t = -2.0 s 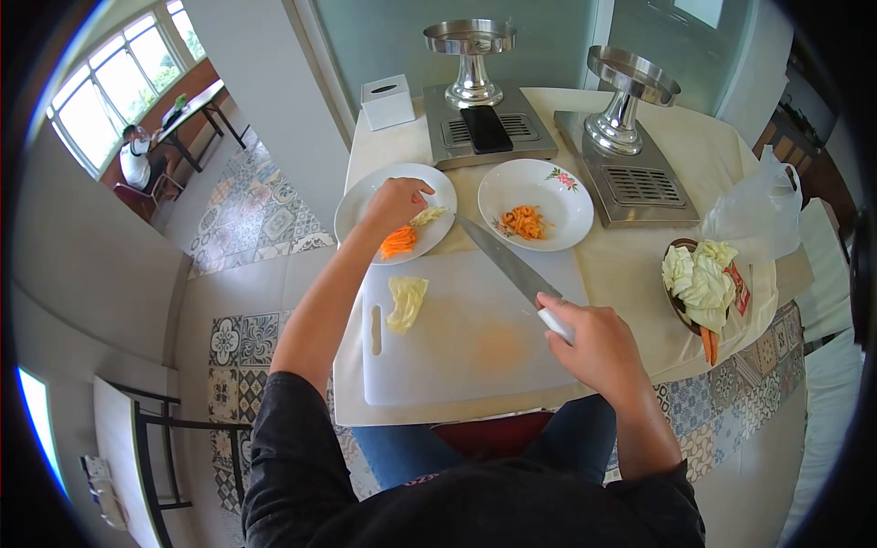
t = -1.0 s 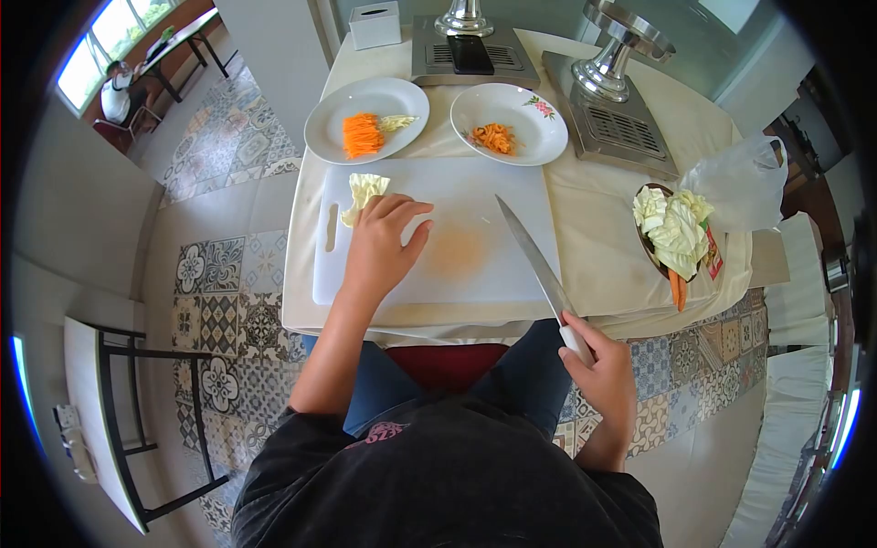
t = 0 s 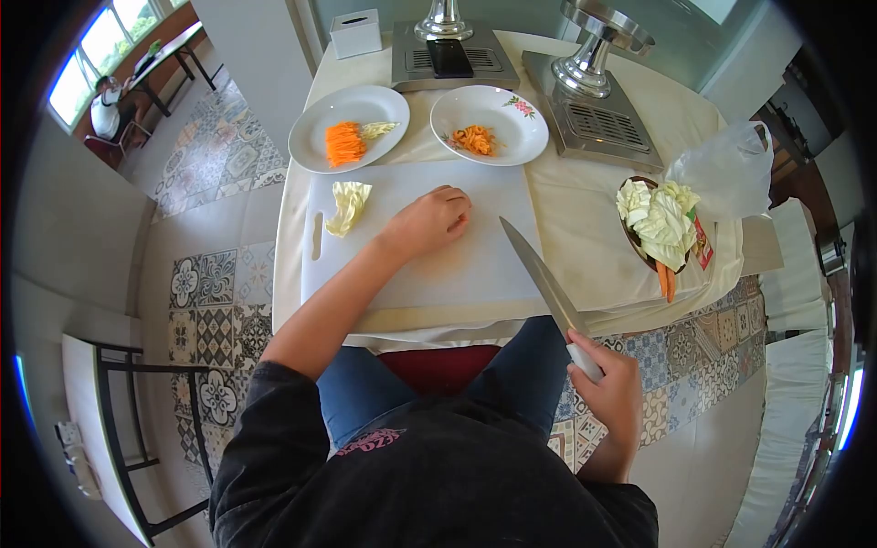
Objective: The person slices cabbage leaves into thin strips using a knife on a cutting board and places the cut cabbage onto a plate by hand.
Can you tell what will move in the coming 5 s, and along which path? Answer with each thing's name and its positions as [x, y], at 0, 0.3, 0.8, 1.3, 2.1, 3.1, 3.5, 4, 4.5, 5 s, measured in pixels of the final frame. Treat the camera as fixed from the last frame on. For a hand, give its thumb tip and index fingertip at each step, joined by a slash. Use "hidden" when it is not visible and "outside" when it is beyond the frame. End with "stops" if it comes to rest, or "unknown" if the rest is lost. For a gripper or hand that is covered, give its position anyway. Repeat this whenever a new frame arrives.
white-handled kitchen knife: [551, 290] [552, 283] [524, 275] [516, 271] [506, 267] [512, 277] [508, 280] [493, 289] [483, 291] [466, 254]
left hand: [462, 220]/[460, 218] [457, 222]/[457, 218] [375, 119]/[377, 109] [356, 157]/[351, 155] [348, 205]/[344, 205] [420, 233]/[434, 221] [430, 239]/[435, 227] [409, 224]/[414, 216] [439, 245]/[441, 234] [443, 243]/[440, 231]
right hand: [574, 370]/[574, 329] [574, 365]/[576, 324] [552, 356]/[553, 316] [542, 352]/[543, 314] [528, 344]/[528, 306] [528, 349]/[530, 311] [526, 352]/[528, 313] [513, 360]/[510, 320] [499, 344]/[494, 308] [492, 322]/[488, 277]

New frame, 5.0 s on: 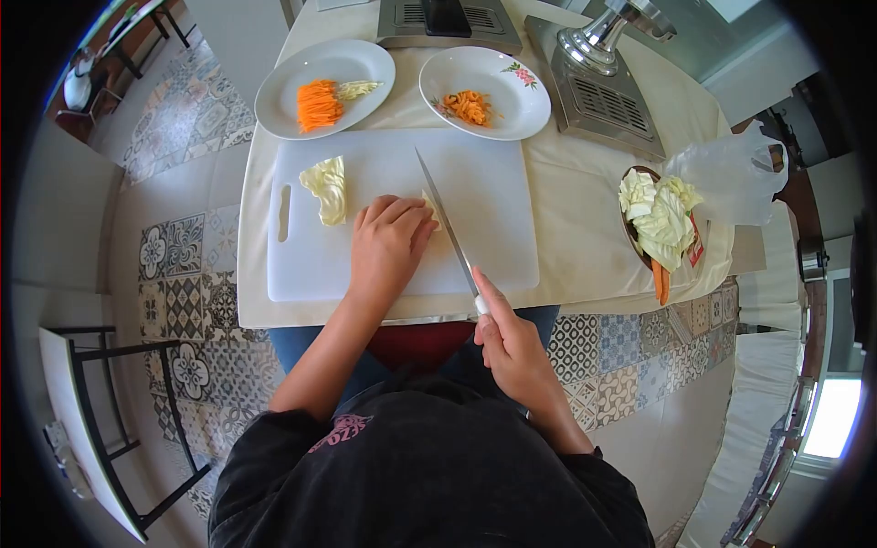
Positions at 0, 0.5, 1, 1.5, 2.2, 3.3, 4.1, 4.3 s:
white-handled kitchen knife: [455, 242] [449, 248] [447, 237] [464, 279] [438, 226] [448, 248] [460, 279] [456, 272]
right hand: [482, 322]/[479, 270] [473, 327]/[471, 269] [471, 318]/[471, 262] [492, 363]/[490, 308] [457, 314]/[458, 260] [470, 326]/[468, 276] [483, 358]/[482, 307] [476, 349]/[474, 299]

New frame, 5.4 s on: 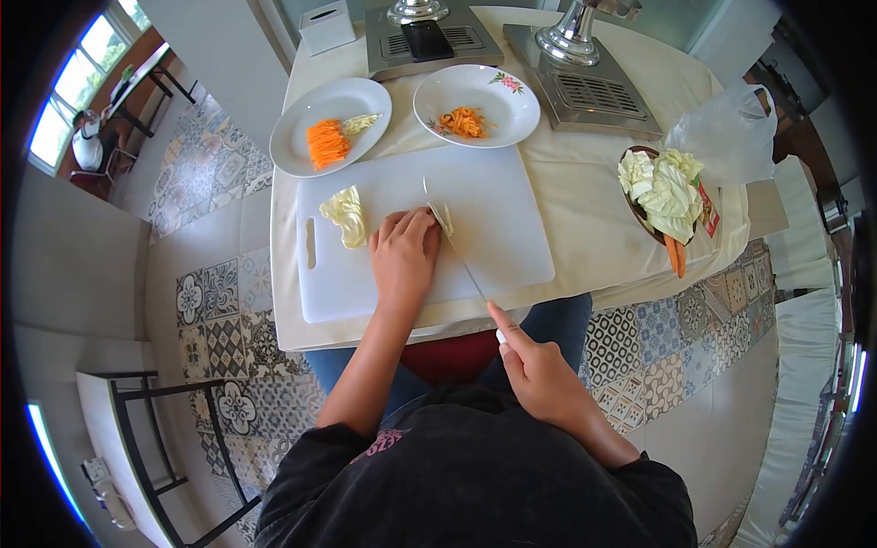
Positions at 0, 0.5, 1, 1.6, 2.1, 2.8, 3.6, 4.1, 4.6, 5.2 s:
white-handled kitchen knife: [471, 275] [475, 282] [463, 261] [472, 256] [458, 252] [465, 266] [450, 237] [457, 256] [484, 283] [490, 262]
right hand: [502, 351]/[495, 300] [512, 359]/[504, 310] [496, 333]/[487, 286] [508, 330]/[498, 284] [492, 326]/[484, 279] [496, 333]/[488, 292] [484, 295]/[472, 259] [494, 327]/[482, 285] [530, 358]/[518, 317] [519, 327]/[511, 287]

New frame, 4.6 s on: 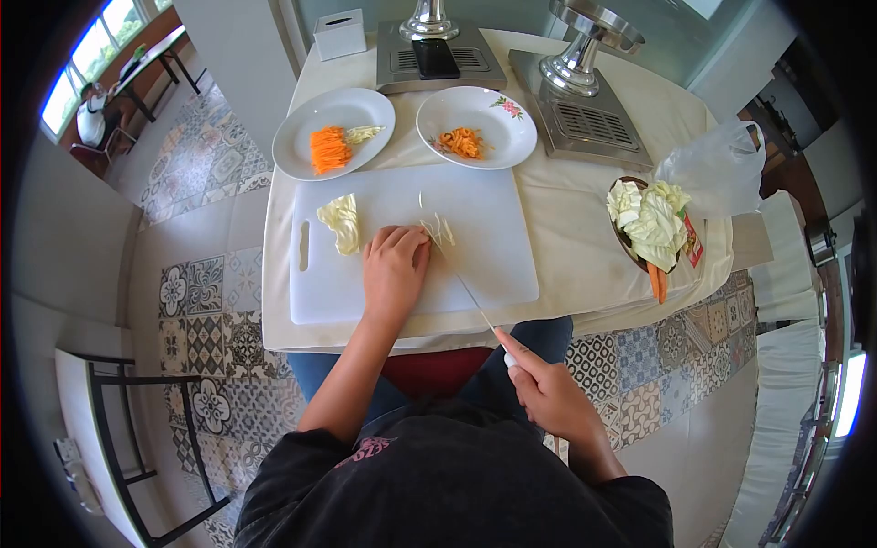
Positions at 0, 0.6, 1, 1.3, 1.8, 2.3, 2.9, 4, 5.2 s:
white-handled kitchen knife: [471, 297] [479, 278] [461, 283] [457, 281] [455, 275] [456, 276] [461, 250] [502, 245] [494, 254]
left hand: [424, 244]/[423, 240] [425, 245]/[423, 239] [424, 246]/[422, 239] [425, 245]/[422, 241] [424, 246]/[423, 242] [424, 246]/[421, 239] [429, 250]/[435, 236] [419, 198]/[411, 194] [417, 222]/[400, 207]
right hand: [512, 372]/[502, 332] [502, 342]/[497, 303] [492, 345]/[483, 306] [487, 344]/[476, 302] [484, 342]/[475, 300] [488, 338]/[477, 299] [491, 318]/[481, 281] [521, 320]/[520, 284] [512, 328]/[511, 292]

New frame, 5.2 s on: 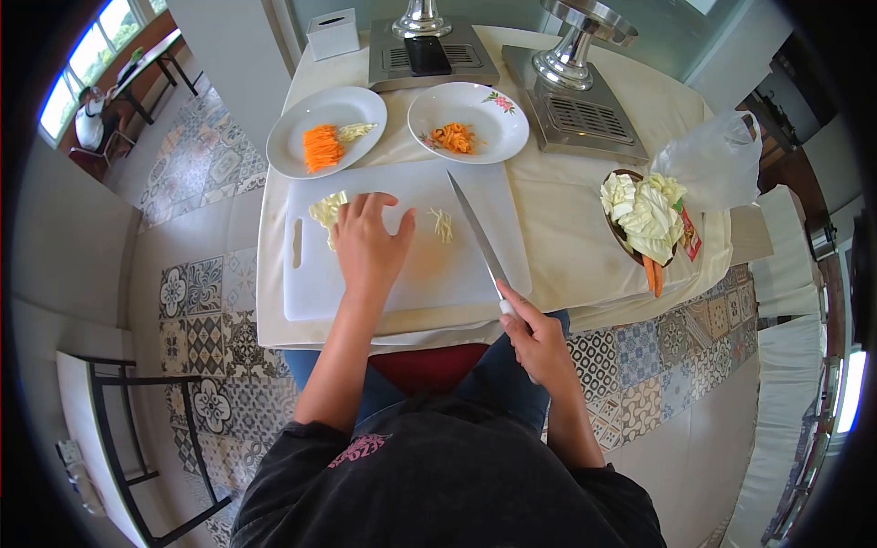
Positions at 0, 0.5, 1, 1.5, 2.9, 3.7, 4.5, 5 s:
white-handled kitchen knife: [485, 248] [483, 253] [482, 252] [488, 256] [446, 294] [439, 292] [423, 269] [423, 271]
pale cabbage leaf: [327, 212] [339, 211] [385, 220] [380, 231] [387, 229] [389, 239] stops
left hand: [407, 218]/[390, 203] [354, 224]/[340, 202] [378, 226]/[377, 224] [350, 222]/[345, 209] [368, 209]/[364, 208] [377, 241]/[365, 257] [380, 252]/[376, 247] [370, 240]/[372, 221]
right hand: [504, 323]/[503, 287] [486, 322]/[488, 279] [484, 324]/[493, 276] [490, 334]/[510, 276] [487, 368]/[471, 315] [460, 351]/[455, 325] [454, 338]/[451, 292] [451, 337]/[448, 292]

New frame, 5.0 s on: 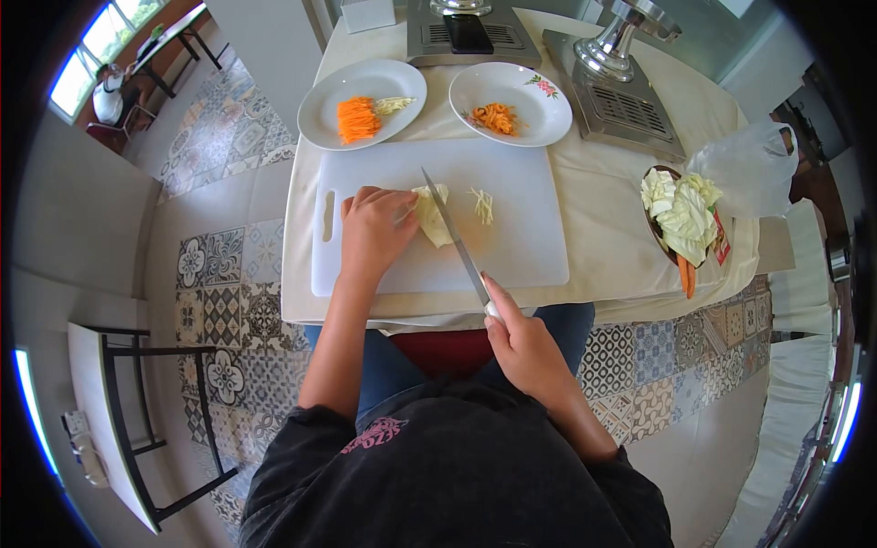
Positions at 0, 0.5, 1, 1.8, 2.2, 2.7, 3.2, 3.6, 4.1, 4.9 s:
white-handled kitchen knife: [463, 252] [457, 252] [453, 247] [461, 242] [452, 245] [442, 237] [445, 244] [449, 250] [510, 232] [515, 248]
pale cabbage leaf: [432, 214] [444, 201] [444, 204] [441, 203] [442, 204] [441, 200] [441, 202] [442, 200] [442, 200] [352, 159]
left hand: [407, 217]/[410, 197] [424, 202]/[417, 197] [419, 205]/[416, 204] [424, 213]/[412, 194] [414, 208]/[407, 199] [413, 212]/[410, 201] [413, 214]/[408, 207] [361, 201]/[358, 197] [414, 199]/[413, 179] [345, 180]/[336, 158]
right hand: [488, 322]/[488, 276] [481, 320]/[482, 272] [472, 319]/[476, 264] [493, 318]/[485, 262] [476, 319]/[478, 264] [461, 313]/[464, 255] unknown

